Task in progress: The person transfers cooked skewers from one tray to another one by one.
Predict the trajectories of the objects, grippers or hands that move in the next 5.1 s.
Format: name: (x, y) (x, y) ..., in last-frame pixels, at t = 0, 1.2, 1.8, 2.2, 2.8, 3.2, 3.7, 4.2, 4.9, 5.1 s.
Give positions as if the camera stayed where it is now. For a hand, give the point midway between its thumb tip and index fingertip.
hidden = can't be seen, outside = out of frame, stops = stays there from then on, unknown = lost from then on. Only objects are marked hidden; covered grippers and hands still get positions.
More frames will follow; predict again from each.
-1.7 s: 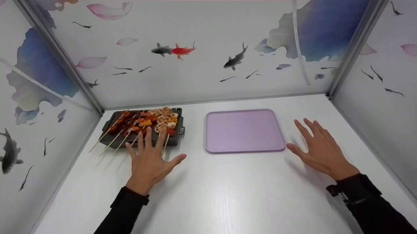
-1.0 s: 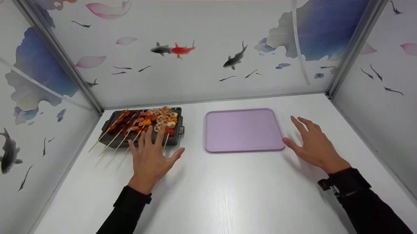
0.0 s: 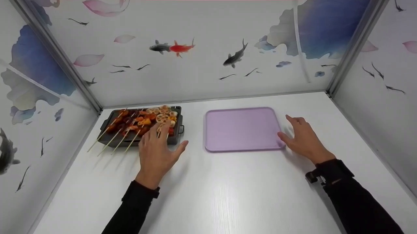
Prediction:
left hand: (182, 133) (180, 125) (171, 125) (163, 124) (148, 121) (132, 121) (111, 124) (98, 136) (103, 141) (103, 141)

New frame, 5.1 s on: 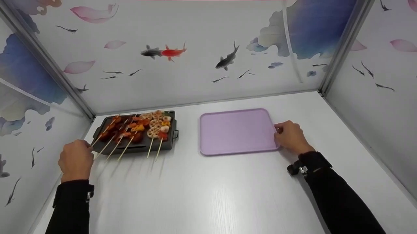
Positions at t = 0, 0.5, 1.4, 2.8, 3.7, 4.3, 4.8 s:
brown mushroom skewer: (109, 127) (103, 124) (128, 114) (182, 113) (207, 124) (206, 129) (206, 129)
left hand: (96, 150) (94, 146) (122, 139) (179, 141) (204, 146) (205, 150) (210, 152)

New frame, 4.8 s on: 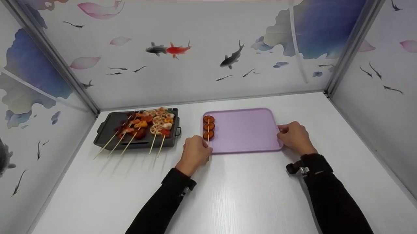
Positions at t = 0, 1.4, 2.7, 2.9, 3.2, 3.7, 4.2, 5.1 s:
left hand: (212, 150) (209, 142) (197, 129) (192, 128) (184, 126) (165, 125) (151, 124) (128, 125)

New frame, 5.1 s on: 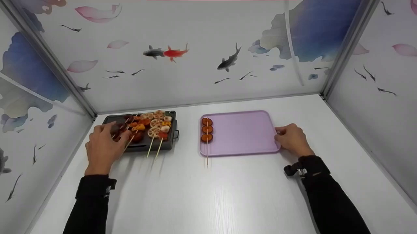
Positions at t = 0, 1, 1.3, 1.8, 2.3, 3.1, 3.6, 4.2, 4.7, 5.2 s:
dark red octopus tentacle skewer: (123, 125) (123, 125) (123, 125) (121, 128) (122, 128) (115, 123) (119, 121) (123, 117) (130, 115) (139, 113)
left hand: (126, 128) (110, 143) (110, 146) (110, 149) (111, 150) (109, 149) (111, 147) (118, 144) (124, 141) (133, 138)

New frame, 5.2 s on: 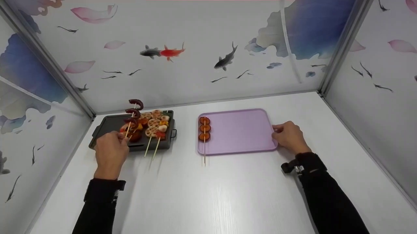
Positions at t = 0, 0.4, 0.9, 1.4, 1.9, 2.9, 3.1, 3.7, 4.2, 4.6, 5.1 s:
dark red octopus tentacle skewer: (134, 112) (141, 110) (148, 109) (159, 108) (172, 108) (197, 114) (201, 117) (209, 124) (212, 126) (215, 126) (216, 126)
left hand: (130, 138) (138, 136) (146, 135) (156, 134) (168, 134) (191, 138) (195, 141) (203, 145) (209, 143) (215, 145) (219, 148)

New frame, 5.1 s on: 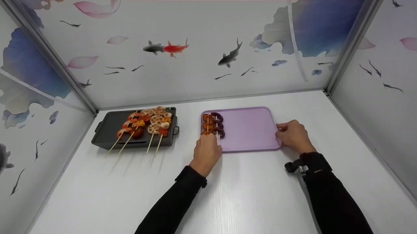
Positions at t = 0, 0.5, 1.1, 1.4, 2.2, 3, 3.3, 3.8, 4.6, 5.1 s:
left hand: (221, 146) (222, 147) (223, 140) (224, 138) (225, 136) (215, 134) (209, 132) (196, 131) (186, 128) (175, 125)

